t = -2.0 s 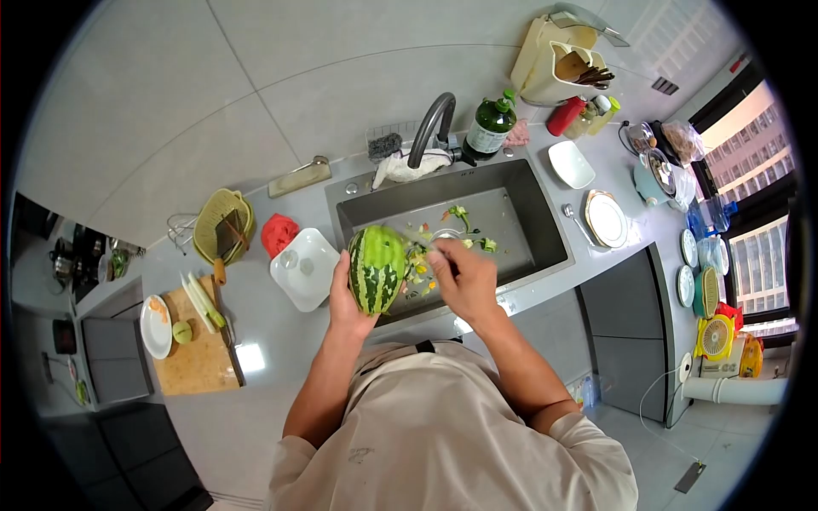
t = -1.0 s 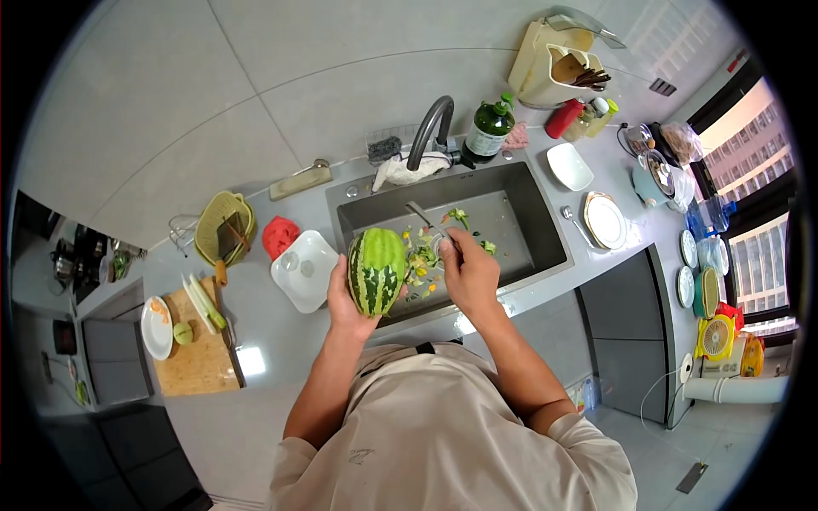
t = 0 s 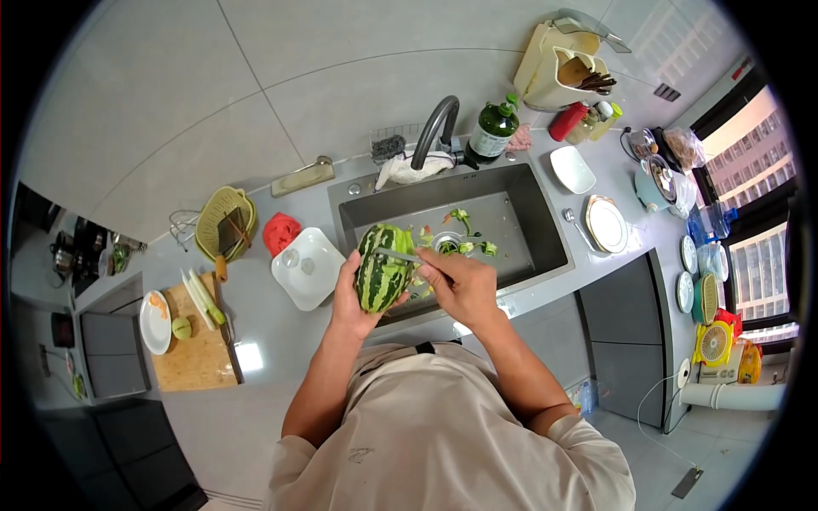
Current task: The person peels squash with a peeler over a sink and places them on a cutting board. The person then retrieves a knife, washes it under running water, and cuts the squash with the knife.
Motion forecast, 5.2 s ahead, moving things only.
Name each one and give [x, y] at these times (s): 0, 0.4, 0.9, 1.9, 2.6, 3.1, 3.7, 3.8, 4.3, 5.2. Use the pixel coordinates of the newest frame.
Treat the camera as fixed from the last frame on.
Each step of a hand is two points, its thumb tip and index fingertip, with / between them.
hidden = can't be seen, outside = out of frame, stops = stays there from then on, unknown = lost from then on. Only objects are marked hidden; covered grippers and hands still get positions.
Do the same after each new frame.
metal peeler: [409, 258] [432, 233] [418, 249] [406, 259] [417, 251] [418, 246] [421, 230] [418, 230] [428, 231] [406, 256]
right hand: [420, 269]/[421, 253] [439, 244]/[442, 232] [432, 260]/[430, 243] [420, 270]/[419, 254] [432, 260]/[433, 245] [428, 261]/[429, 247] [432, 252]/[443, 235] [425, 254]/[438, 242] [442, 245]/[443, 235] [422, 267]/[417, 250]

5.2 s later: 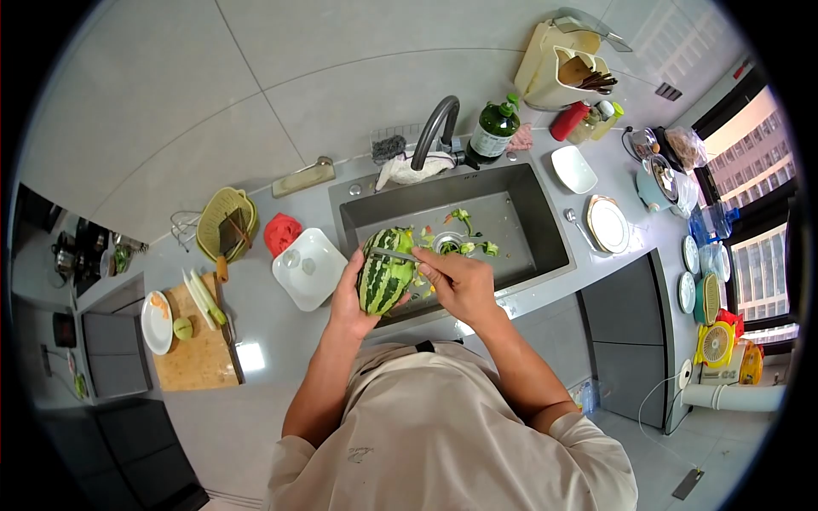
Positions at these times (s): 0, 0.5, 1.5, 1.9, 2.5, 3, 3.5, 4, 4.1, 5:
green striped squash: [386, 271] [389, 276] [376, 263] [374, 263] [370, 265] [383, 268] [386, 272] stops
metal peeler: [405, 257] [427, 234] [405, 249] [402, 250] [415, 227] [416, 241] [400, 274] [429, 230] [427, 242] [432, 233]
left hand: [355, 251]/[382, 244] [364, 256]/[386, 240] [377, 274]/[355, 235] [378, 274]/[354, 235] [370, 272]/[350, 238] [352, 259]/[375, 244] [354, 254]/[389, 247] [363, 261]/[393, 253] [361, 260]/[388, 249] [361, 257]/[382, 242]
right hand: [421, 267]/[417, 251] [440, 244]/[439, 229] [414, 267]/[422, 264] [412, 265]/[422, 260] [428, 254]/[436, 248] [429, 257]/[434, 247] [417, 282]/[416, 270] [442, 242]/[447, 234] stops

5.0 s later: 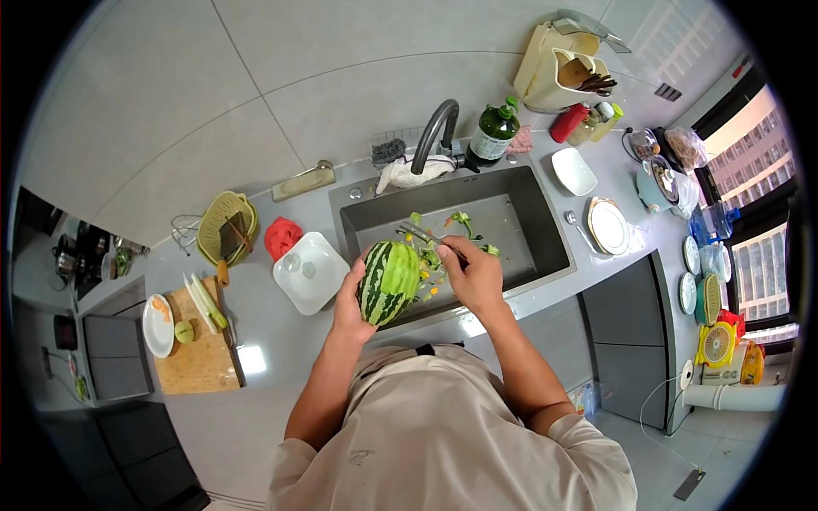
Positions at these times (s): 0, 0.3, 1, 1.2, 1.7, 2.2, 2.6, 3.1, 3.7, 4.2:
green striped squash: [389, 281] [391, 278] [388, 278] [388, 277] [389, 285] [387, 279] [386, 277] [387, 281] [378, 272] [373, 269]
metal peeler: [431, 238] [423, 245] [405, 274] [408, 266] [431, 240] [413, 263] [403, 266] [415, 251] [418, 248] [400, 257]
left hand: [361, 262]/[381, 247] [357, 260]/[382, 248] [361, 262]/[382, 244] [362, 262]/[382, 244] [363, 268]/[384, 248] [358, 261]/[387, 252] [360, 264]/[381, 251] [362, 267]/[382, 253] [367, 273]/[371, 241] [364, 274]/[357, 241]
right hand: [442, 250]/[446, 243] [436, 256]/[441, 247] [421, 282]/[426, 270] [423, 275]/[426, 265] [443, 250]/[447, 243] [427, 273]/[429, 263] [419, 275]/[422, 265] [427, 259]/[432, 249] [429, 269]/[437, 260] [410, 277]/[419, 268]

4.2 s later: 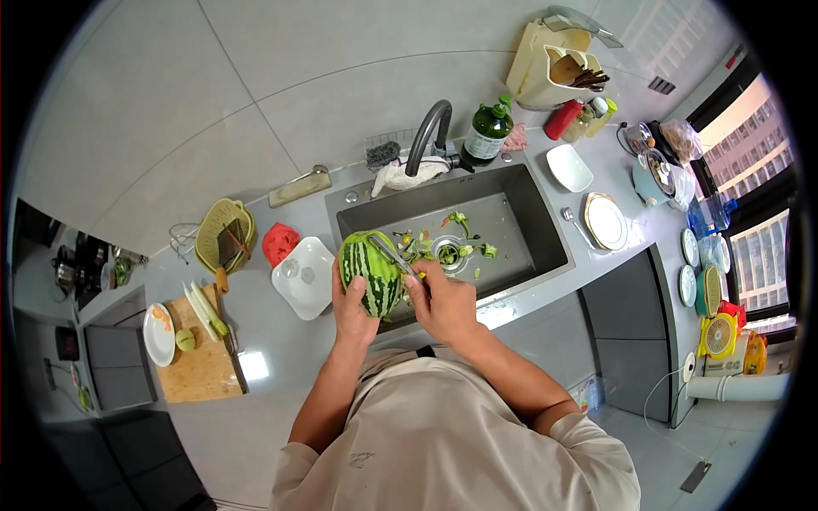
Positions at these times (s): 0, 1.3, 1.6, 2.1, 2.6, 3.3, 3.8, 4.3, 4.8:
green striped squash: [371, 272] [376, 277] [380, 276] stops
metal peeler: [397, 259] [424, 235] [396, 268] [398, 263] [400, 262] [400, 260] [420, 239] [397, 277] [401, 265]
left hand: [361, 278]/[354, 245] [349, 268]/[378, 251] [345, 258]/[381, 254] [352, 259]/[387, 257] [353, 260]/[377, 254] stops
right hand: [407, 279]/[416, 270] [436, 256]/[437, 233] [416, 280]/[409, 261] [414, 280]/[403, 262] [420, 271]/[414, 253] [421, 272]/[413, 256] [433, 253]/[433, 236] [414, 286]/[407, 271] [417, 274]/[412, 259]

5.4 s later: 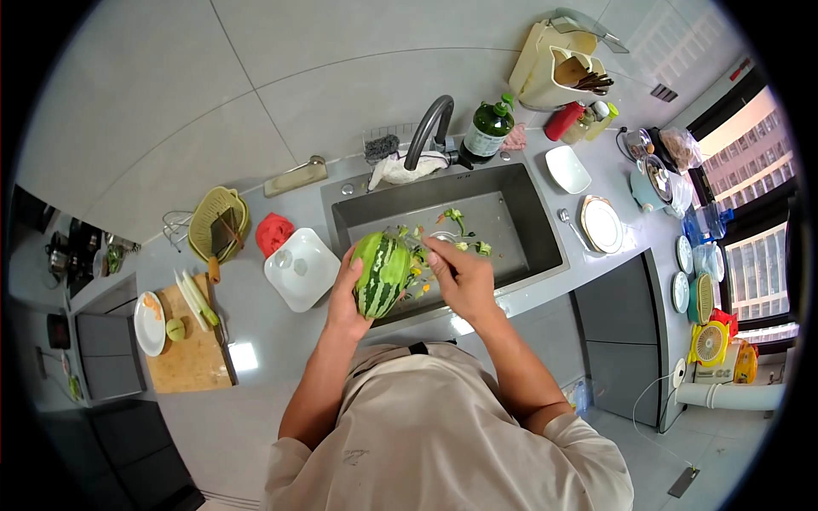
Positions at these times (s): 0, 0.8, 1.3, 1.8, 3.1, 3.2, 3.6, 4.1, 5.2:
green striped squash: [381, 275] [381, 275] [372, 270] [369, 266] [364, 267] [364, 266] [368, 271] [368, 242] [379, 261]
metal peeler: [415, 243] [401, 255] [417, 236] [391, 254] [405, 226] [410, 227] [418, 226] [410, 237] [398, 262]
left hand: [357, 257]/[371, 241] [357, 256]/[373, 242] [353, 259]/[363, 239] [347, 258]/[358, 236] [341, 256]/[357, 238] [341, 255]/[358, 239] [338, 257]/[363, 241] [350, 248]/[348, 225] [362, 260]/[372, 237]
right hand: [431, 256]/[429, 240] [418, 263]/[416, 246] [429, 250]/[428, 236] [402, 274]/[411, 267] [415, 249]/[423, 244] [421, 247]/[429, 241] [429, 241]/[433, 233] [405, 258]/[417, 265] [414, 272]/[410, 253]

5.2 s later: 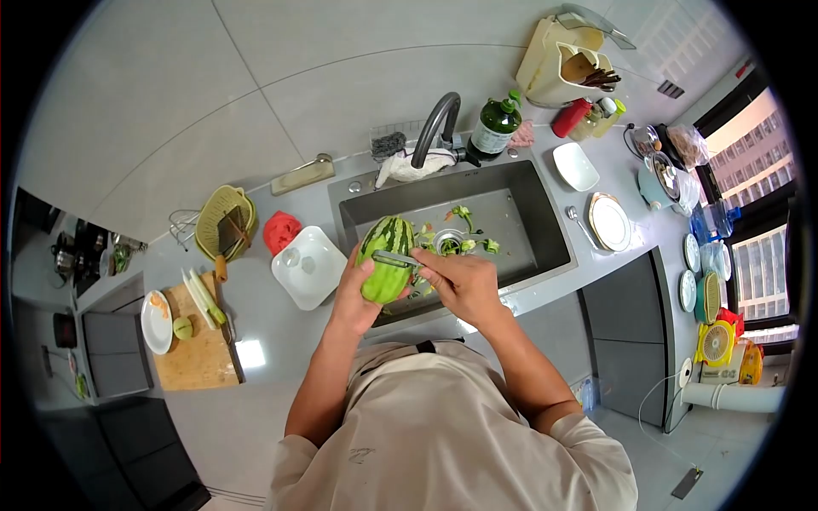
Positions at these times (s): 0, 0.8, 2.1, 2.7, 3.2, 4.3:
metal peeler: [405, 261] [427, 231] [413, 248] [425, 228] [425, 232] [417, 240]
right hand: [421, 271]/[418, 251] [434, 238]/[432, 227] [430, 259]/[430, 240] [432, 242]/[430, 227] stops

